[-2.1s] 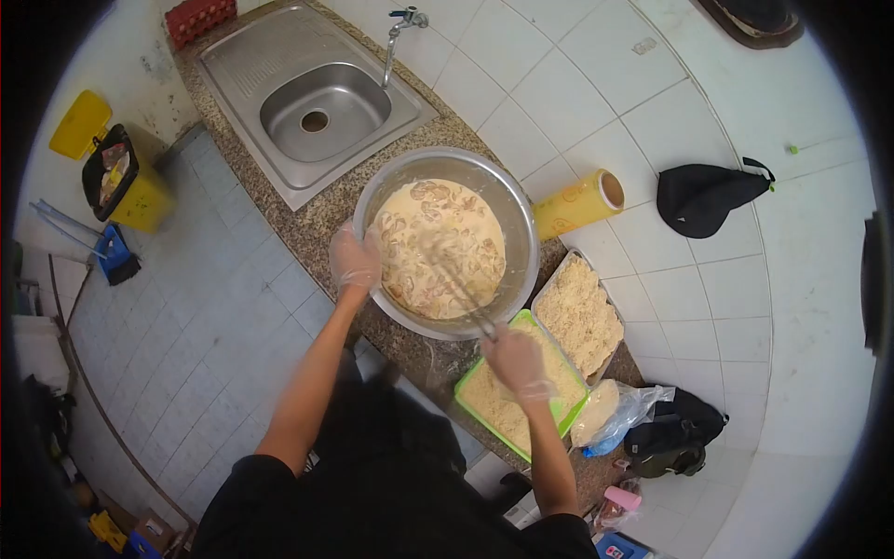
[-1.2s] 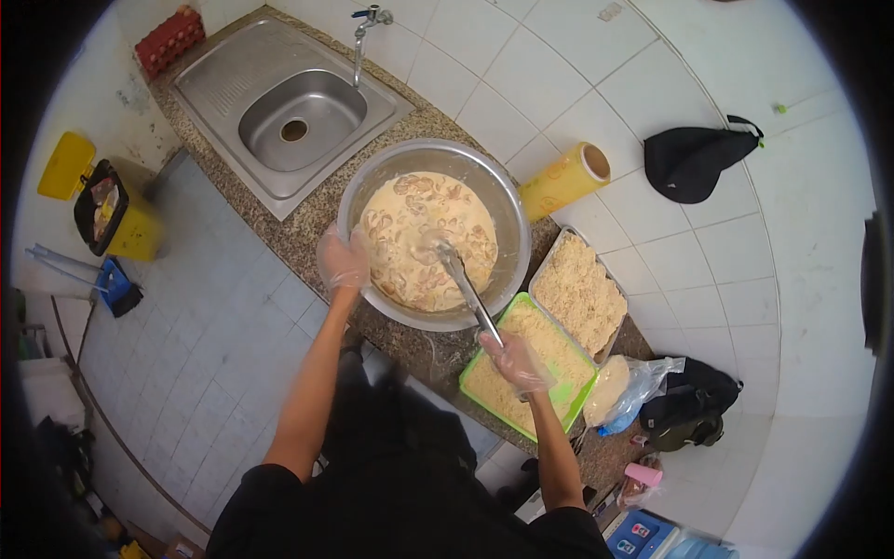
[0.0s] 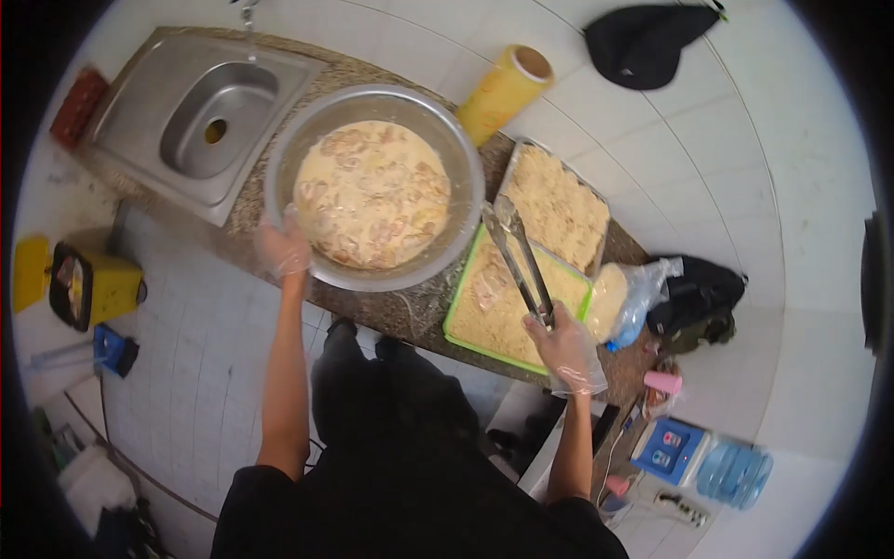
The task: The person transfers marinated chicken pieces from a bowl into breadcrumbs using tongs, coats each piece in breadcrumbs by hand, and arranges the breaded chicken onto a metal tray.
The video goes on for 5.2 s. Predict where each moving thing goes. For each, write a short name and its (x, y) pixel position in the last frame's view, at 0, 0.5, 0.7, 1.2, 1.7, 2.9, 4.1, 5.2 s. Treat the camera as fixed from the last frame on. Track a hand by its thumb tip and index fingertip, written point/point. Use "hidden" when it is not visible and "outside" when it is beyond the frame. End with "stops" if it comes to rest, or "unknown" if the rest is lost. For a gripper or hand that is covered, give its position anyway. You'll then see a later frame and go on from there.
metal tongs: (522, 263) (381, 162) (402, 162) (410, 238) (428, 219) (416, 274) (569, 328) (435, 230)
battered chicken piece: hidden hidden hidden hidden hidden (387, 250) (516, 307) (516, 307)
right hand: (529, 319)/(546, 314) (397, 186)/(414, 185) (419, 185)/(445, 192) (446, 282)/(478, 281) (460, 255)/(485, 259) (441, 297)/(462, 294) (585, 380)/(601, 371) (473, 256)/(502, 258)

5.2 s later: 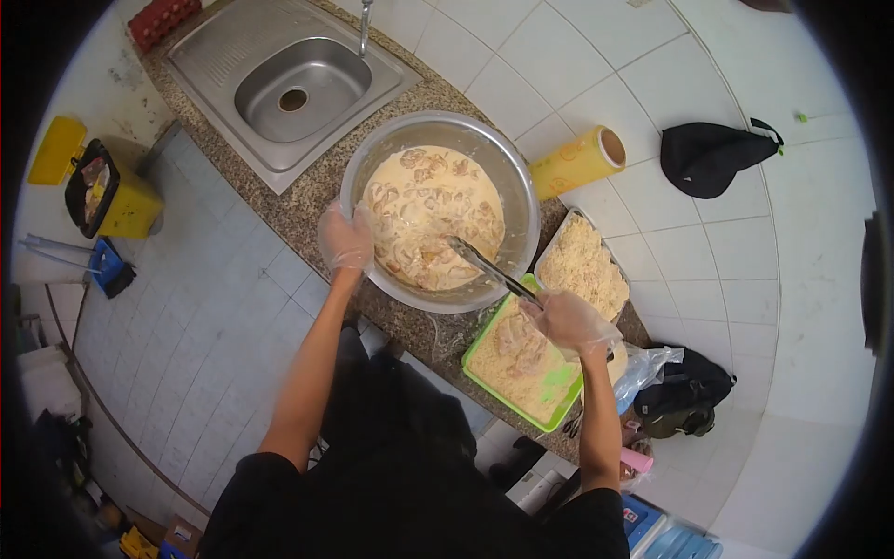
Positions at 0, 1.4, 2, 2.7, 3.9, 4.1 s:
metal tongs: (496, 271) (478, 263) (447, 275) (484, 252) (461, 269) (492, 258)
battered chicken piece: hidden (423, 230) (411, 230) (431, 212) hidden hidden
right hand: (525, 304)/(545, 312) (496, 299)/(513, 309) (483, 318)/(501, 309) (507, 298)/(521, 304) (488, 306)/(500, 309) (517, 306)/(530, 315)

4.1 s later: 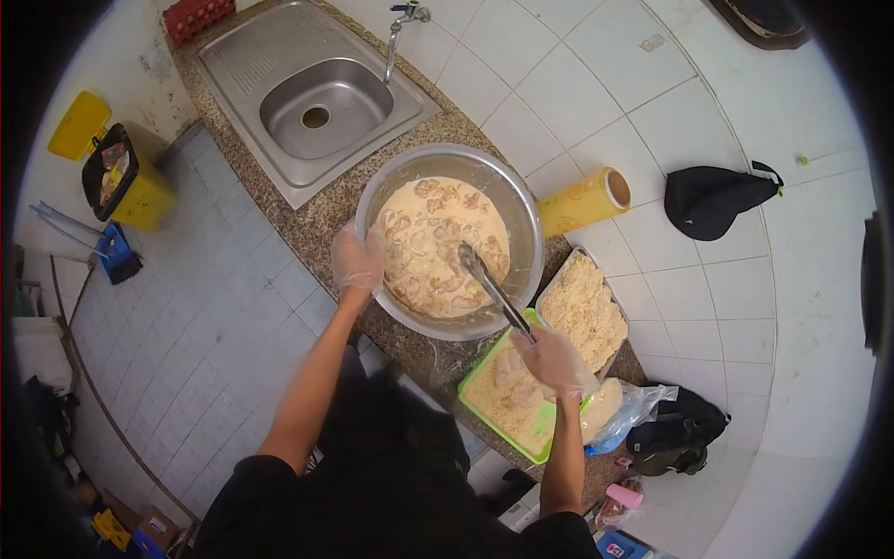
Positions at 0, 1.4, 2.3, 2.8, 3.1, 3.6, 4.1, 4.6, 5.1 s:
metal tongs: (496, 291) (503, 352) (553, 372) (489, 335) (515, 319) (501, 307) (505, 284) (485, 317) (571, 376)
battered chicken piece: hidden (486, 282) (552, 372) stops
battered chicken piece: hidden hidden hidden hidden hidden hidden hidden (453, 277) (539, 310)
right hand: (516, 338)/(528, 348) (509, 392)/(501, 414) (546, 414)/(553, 422) (493, 347)/(521, 357) (535, 339)/(560, 348) (525, 345)/(544, 357) (521, 312)/(532, 321) (499, 353)/(513, 363) (567, 419)/(565, 437)

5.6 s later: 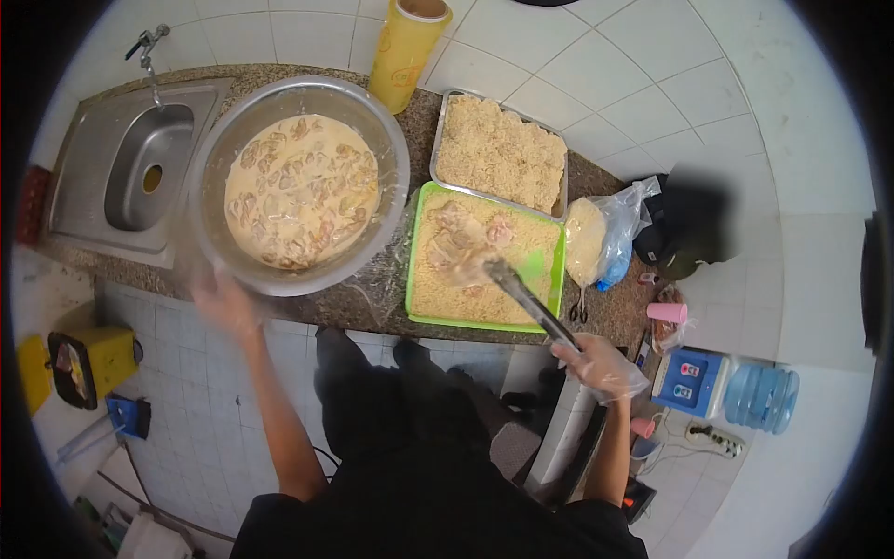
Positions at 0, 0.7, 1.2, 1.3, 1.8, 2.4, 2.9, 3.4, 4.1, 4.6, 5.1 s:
metal tongs: (534, 305) (352, 187) (351, 217) stops
clear plastic bag of breadcrumbs: (591, 236) (591, 236) (591, 236) (598, 235) (613, 232) (603, 232) (617, 234) (639, 227) (587, 255) (607, 250) (597, 259)
battered chicken piece: (474, 268) (505, 272) (505, 272) hidden hidden hidden hidden hidden hidden hidden hidden
left hand: (218, 262)/(205, 266) (345, 354)/(323, 349) (524, 250)/(518, 241) (583, 233)/(579, 220) (625, 200)/(620, 194) (659, 220)/(650, 214) (660, 203)/(650, 211) (746, 210)/(737, 225) (627, 195)/(616, 179) (557, 190)/(562, 200) (531, 197)/(536, 199)
right hand: (557, 346)/(571, 360) (364, 238)/(363, 211) (624, 242)/(638, 245) (616, 243)/(626, 240) (623, 277)/(622, 272) (627, 263)/(625, 260) (625, 266)/(624, 259) (639, 255)/(612, 238) (636, 246)/(612, 230) (663, 244)/(666, 224) (674, 241)/(678, 225)

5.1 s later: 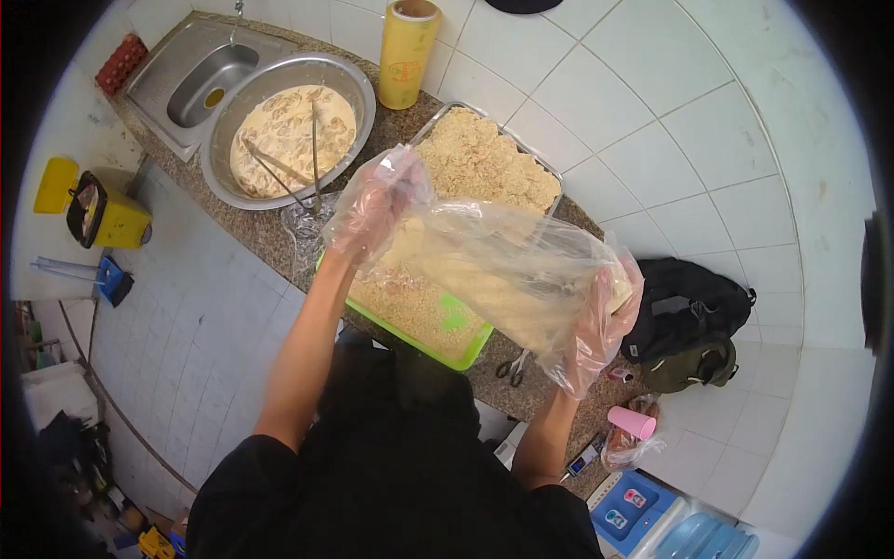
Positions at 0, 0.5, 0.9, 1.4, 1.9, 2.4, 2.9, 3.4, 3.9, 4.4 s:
clear plastic bag of breadcrumbs: (496, 277) (505, 273) (498, 275) (489, 262) (518, 304) (516, 317) (551, 324) (568, 295) stops
left hand: (398, 157)/(410, 165) (398, 150)/(411, 156) (407, 152)/(425, 176) (574, 257)/(573, 251) (464, 255)/(438, 212) (468, 279)/(446, 281) (586, 289)/(561, 291) (532, 324)/(531, 321) (375, 260)/(368, 249) (355, 259)/(352, 250)
right hand: (595, 271)/(612, 255) (615, 259)/(628, 245) (621, 259)/(632, 248) (572, 310)/(607, 281) (593, 257)/(574, 264) (616, 290)/(595, 291) (671, 310)/(654, 308) (655, 298)/(673, 294) (427, 260)/(426, 250) (444, 277)/(444, 267)

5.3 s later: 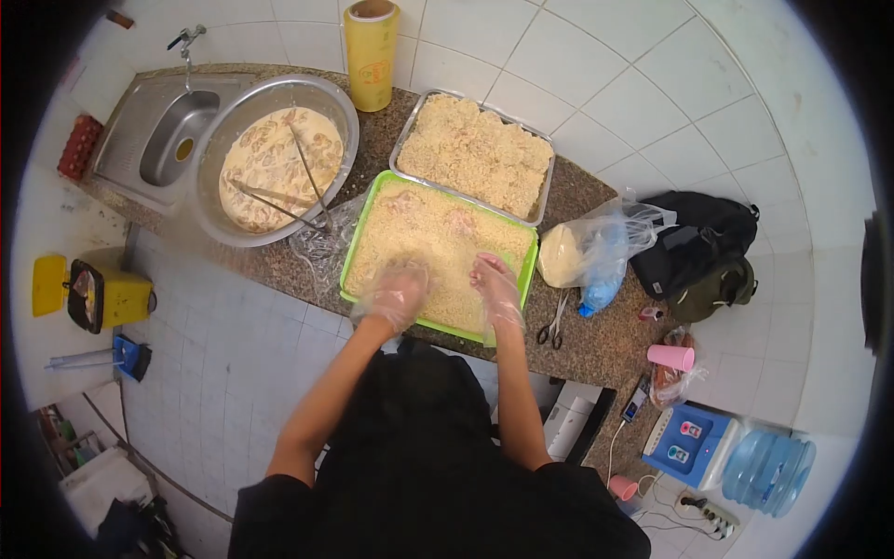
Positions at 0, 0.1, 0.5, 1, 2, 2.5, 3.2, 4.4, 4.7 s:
battered chicken piece: hidden hidden hidden hidden hidden hidden (462, 256) (481, 259) (463, 259)
left hand: (433, 282)/(422, 269) (439, 275)/(428, 268) (416, 249)/(431, 252) (169, 315)/(167, 319) (380, 283)/(383, 276) (401, 301)/(397, 292) (454, 302)/(447, 299) (414, 292)/(409, 292) (426, 306)/(421, 306)
right hand: (477, 261)/(475, 256) (478, 259)/(477, 252) (462, 260)/(466, 240) (492, 272)/(495, 264) (430, 270)/(445, 251) (441, 262)/(441, 266) (461, 282)/(472, 284) (475, 263)/(484, 254) (464, 282)/(485, 260)

